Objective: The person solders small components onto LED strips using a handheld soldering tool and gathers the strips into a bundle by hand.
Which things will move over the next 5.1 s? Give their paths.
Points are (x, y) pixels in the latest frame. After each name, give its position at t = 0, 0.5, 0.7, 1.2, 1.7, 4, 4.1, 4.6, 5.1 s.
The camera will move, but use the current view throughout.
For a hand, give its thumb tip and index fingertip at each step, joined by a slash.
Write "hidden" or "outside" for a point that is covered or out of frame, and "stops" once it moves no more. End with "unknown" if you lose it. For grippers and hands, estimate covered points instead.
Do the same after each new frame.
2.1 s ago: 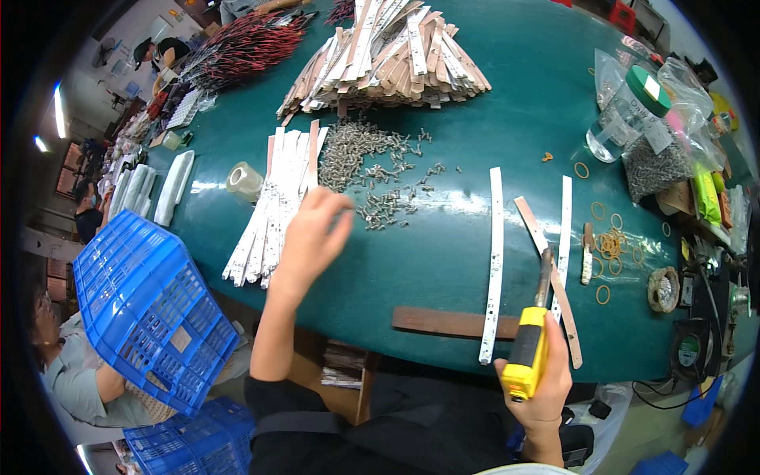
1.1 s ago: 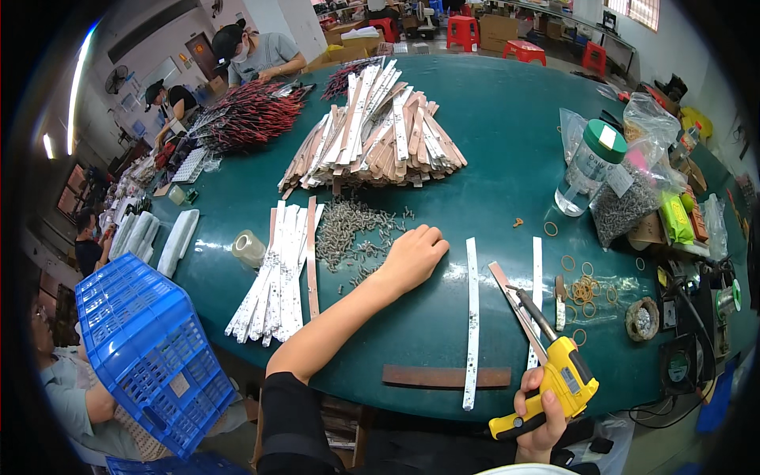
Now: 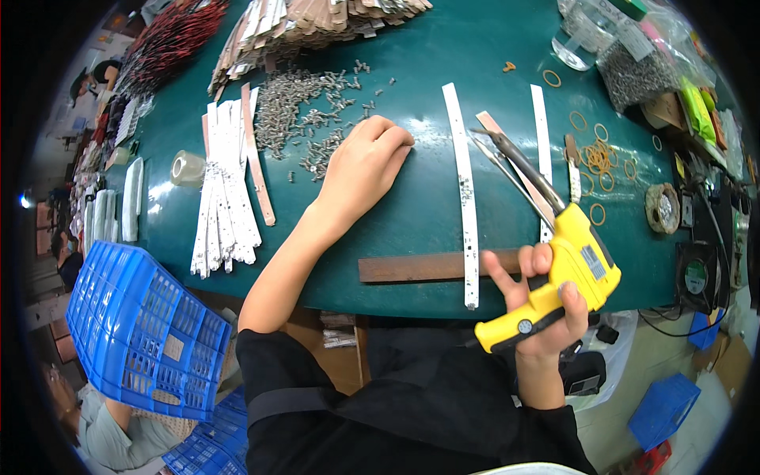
yellow soldering gun: (575, 252) (575, 254) (586, 255) (567, 234) (570, 233) (566, 269) (564, 269) (615, 273) (577, 255)
left hand: (405, 151)/(408, 143) (445, 206)/(450, 195) (446, 208)/(449, 196) (449, 195)/(455, 188) (451, 202)/(457, 196) (454, 203)/(456, 190) unknown
right hand: (572, 292)/(546, 237) (567, 289)/(554, 233) (580, 296)/(566, 229) (557, 262)/(544, 211) (558, 266)/(543, 214) (546, 309)/(562, 229) (546, 311)/(560, 229) (581, 298)/(621, 233) (566, 273)/(597, 224)

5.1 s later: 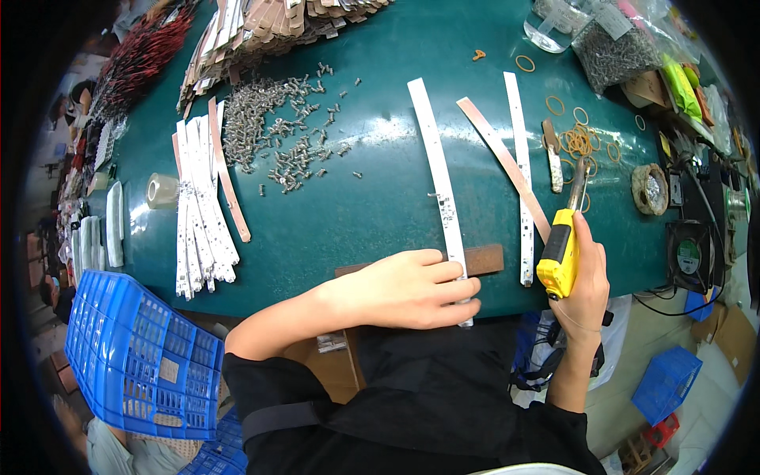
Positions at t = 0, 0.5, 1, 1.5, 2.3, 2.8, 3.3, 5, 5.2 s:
yellow soldering gun: (562, 246) (561, 257) (581, 248) (617, 271) (568, 246) (541, 234) hidden (548, 279) (548, 279)
white LED strip with copper back: (444, 202) (255, 182) (207, 197) stops
white LED strip with copper back: (514, 173) (489, 176) (449, 220) (440, 216) stops
left hand: (447, 308)/(467, 300) (312, 251)/(313, 243) (256, 237)/(272, 219) (426, 244)/(446, 219) (417, 187)/(423, 185) (418, 198)/(422, 188) (419, 203)/(426, 196) unknown
right hand: (552, 264)/(580, 213) (537, 276)/(575, 217) (541, 282)/(578, 209) (595, 297)/(596, 239) (561, 281)/(539, 233) (528, 263)/(520, 211) unknown

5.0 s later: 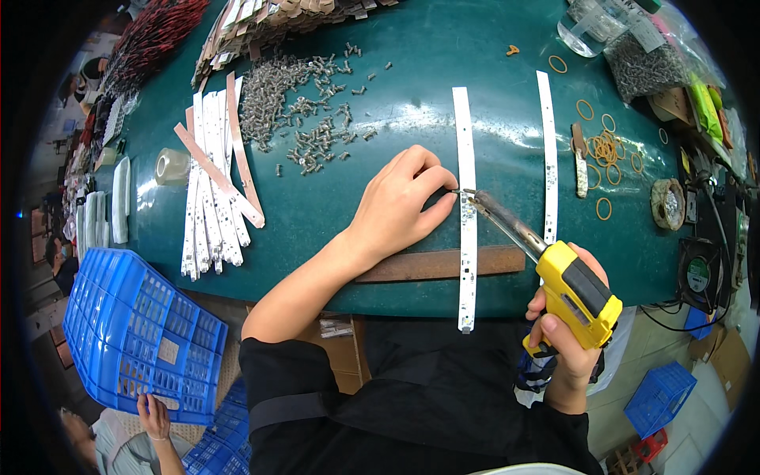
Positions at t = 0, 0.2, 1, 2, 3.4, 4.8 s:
yellow soldering gun: (570, 285) (569, 285) (567, 257) (604, 283) (567, 237) (567, 235)
white LED strip with copper back: (468, 208) (468, 208) (464, 206) (217, 169) stops
white LED strip with copper back: (551, 173) (551, 173) (558, 172) (467, 201) stops
right hand: (543, 318)/(571, 246) (546, 319)/(575, 246) (550, 275)/(597, 232) (561, 314)/(603, 234) (557, 271)/(540, 217) (551, 269)/(537, 209)

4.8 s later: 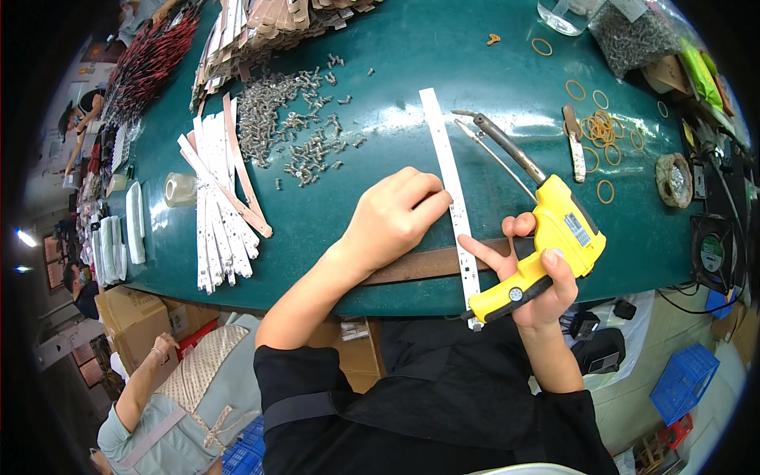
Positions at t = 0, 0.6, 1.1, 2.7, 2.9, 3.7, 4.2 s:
yellow soldering gun: (564, 223) (591, 267) (590, 271) (571, 275) (562, 274) (575, 278) (667, 249)
small grey component: hidden (450, 197) hidden hidden hidden (445, 196) (433, 203)
left hand: (435, 202)/(444, 197) (443, 199)/(443, 180) (437, 198)/(442, 189) unknown
right hand: (549, 259)/(532, 199) (573, 303)/(565, 235) (568, 309)/(569, 235) (547, 318)/(561, 231) (539, 312)/(553, 230) (548, 321)/(567, 232) (684, 259)/(672, 227)

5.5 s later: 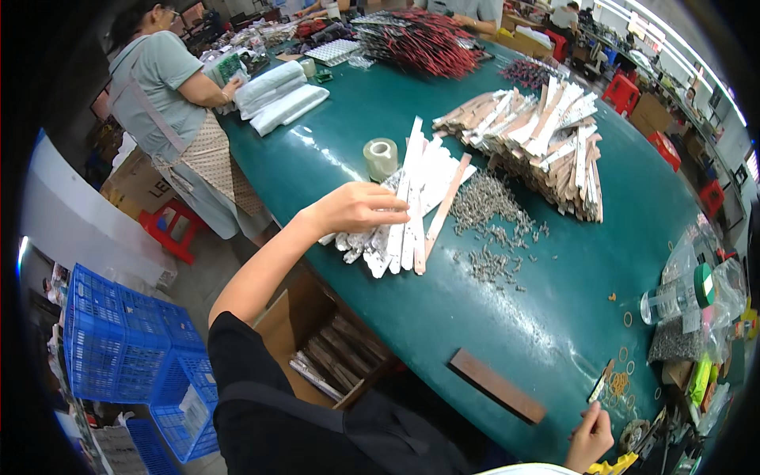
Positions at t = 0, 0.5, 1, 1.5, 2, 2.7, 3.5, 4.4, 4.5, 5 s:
roll of clear tape: (381, 158) (386, 155) (346, 165) (401, 230) (406, 184) (425, 163) (420, 150) stops
fanned bundle of LED strips: hidden hidden hidden hidden hidden (557, 118) (554, 116) (608, 277) (607, 276) (600, 282)
small pile of white LED strips: (401, 204) (401, 204) (381, 185) (372, 179) (365, 150) stops
left hand: (386, 221)/(403, 219) (396, 163)/(381, 137) (355, 170)/(340, 140) (408, 247)/(414, 202) (412, 191)/(406, 161) (431, 176)/(424, 141) (544, 130)/(532, 111) (596, 300)/(598, 278) (598, 298)/(599, 276) (586, 278)/(592, 288)
right hand: (589, 408)/(588, 416) (432, 274)/(445, 246) (389, 244)/(391, 213) (426, 194)/(425, 184) (459, 182)/(461, 166) (496, 200)/(494, 189) (580, 188)/(583, 173) (596, 312)/(607, 311) (598, 312)/(610, 313) (593, 321)/(598, 323)

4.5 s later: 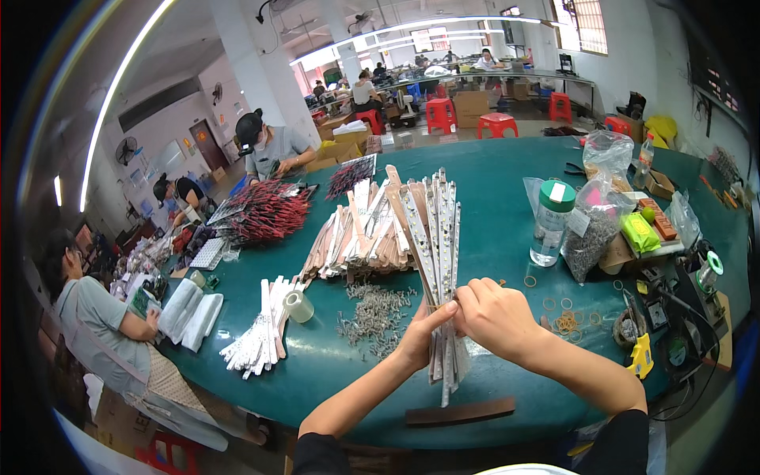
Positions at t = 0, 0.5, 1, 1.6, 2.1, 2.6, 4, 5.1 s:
yellow soldering gun: (641, 355) (641, 355) (641, 355) (641, 355) (641, 355) (641, 355) (641, 355) (659, 353)
fanned bundle of LED strips: (437, 291) (439, 298) (436, 310) (427, 306) (431, 314) (428, 318) (507, 337) (522, 338)
tan rubber band: hidden hidden (436, 310) (434, 306) (438, 314) (464, 352) hidden hidden
left hand: (452, 306)/(451, 290) (436, 302)/(456, 300) (439, 305)/(454, 303) (422, 293)/(442, 285) (434, 302)/(447, 283) (426, 289)/(437, 278) (501, 326)/(528, 332) (549, 331)/(548, 328)
right hand: (461, 313)/(468, 306) (466, 320)/(468, 319) (455, 321)/(458, 318) (452, 310)/(450, 303) (453, 313)/(455, 313) (495, 358)/(497, 351) (596, 380)/(596, 369) (657, 369)/(654, 368)

